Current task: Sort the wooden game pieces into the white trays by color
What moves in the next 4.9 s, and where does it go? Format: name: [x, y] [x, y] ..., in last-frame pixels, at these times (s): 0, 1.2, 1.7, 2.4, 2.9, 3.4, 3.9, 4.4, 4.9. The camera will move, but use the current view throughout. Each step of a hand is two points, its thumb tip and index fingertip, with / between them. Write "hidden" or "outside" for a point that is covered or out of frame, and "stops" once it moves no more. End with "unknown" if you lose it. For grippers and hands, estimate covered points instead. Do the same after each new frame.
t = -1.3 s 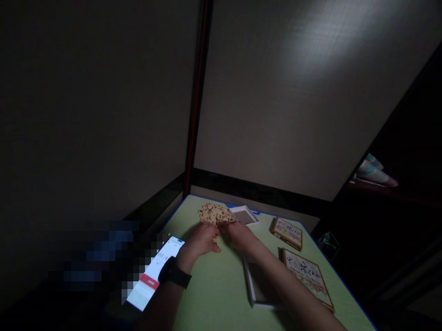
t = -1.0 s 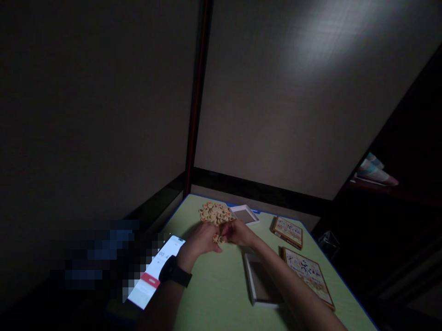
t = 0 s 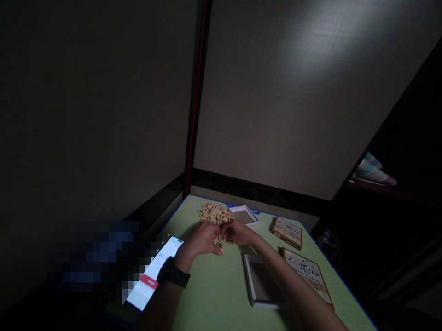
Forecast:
left hand: [219, 255]/[218, 239] [212, 224]/[214, 227] [206, 222]/[210, 225] [203, 223]/[206, 224] stops
right hand: [227, 238]/[220, 240] [230, 239]/[227, 237] [226, 229]/[221, 231] [219, 224]/[217, 225] [231, 226]/[224, 226] [230, 222]/[224, 224] [224, 221]/[220, 223] [234, 226]/[230, 231] [229, 224]/[225, 225]

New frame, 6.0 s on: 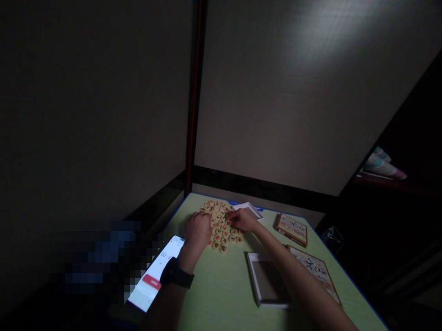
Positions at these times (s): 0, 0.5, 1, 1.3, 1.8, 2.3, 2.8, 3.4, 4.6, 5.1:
left hand: [205, 221]/[208, 224] [206, 215]/[209, 212] [219, 217]/[219, 218] [200, 208]/[203, 210] [197, 218]/[198, 222] [204, 211]/[206, 212] [197, 212]/[200, 214] [196, 214]/[199, 218] [221, 211]/[224, 211] [225, 213]/[223, 214]
right hand: [232, 224]/[226, 225] [236, 220]/[233, 226] [285, 214]/[270, 211] [295, 215]/[278, 211] [283, 220]/[268, 217] [283, 220]/[269, 218] [281, 221]/[268, 218] [279, 224]/[266, 219] [280, 225]/[267, 219] [278, 226]/[265, 222]

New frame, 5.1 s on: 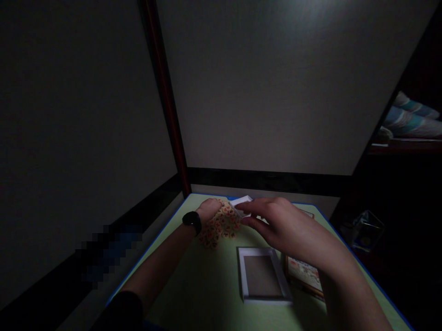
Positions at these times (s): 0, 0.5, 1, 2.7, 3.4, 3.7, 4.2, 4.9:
small bunch of round wooden game pieces: hidden hidden [239, 206] [238, 203] [238, 206] [238, 206] [238, 206] [227, 212]
round wooden game piece: hidden [219, 203] [231, 207] hidden hidden hidden hidden hidden
round wooden game piece: hidden hidden hidden hidden hidden [191, 218] [192, 218] [223, 216]
left hand: [221, 210]/[221, 211] [215, 209]/[219, 211] [235, 203]/[238, 201] [194, 211]/[194, 211] unknown
right hand: [245, 219]/[234, 216] [241, 211]/[236, 214] [237, 211]/[227, 201] [240, 206]/[235, 206] [239, 209]/[235, 209] [239, 209]/[234, 210] [239, 210]/[234, 211] [228, 216]/[222, 212]

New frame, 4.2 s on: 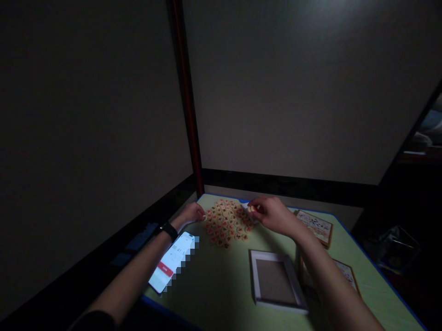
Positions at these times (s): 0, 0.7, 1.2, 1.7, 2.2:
small bunch of round wooden game pieces: [252, 209] [240, 214] [239, 209] [239, 212] [231, 215]
round wooden game piece: [204, 217] [237, 217] hidden hidden hidden
round wooden game piece: hidden hidden [202, 210] [202, 212] [227, 214]
left hand: [204, 219]/[204, 218] [239, 215]/[243, 215] [206, 207]/[205, 209] [202, 210]/[204, 212] [231, 217]/[230, 215]
right hand: [253, 212]/[248, 213] [242, 217]/[236, 213] [240, 214]/[236, 211] [242, 216]/[236, 213] [231, 222]/[225, 217]

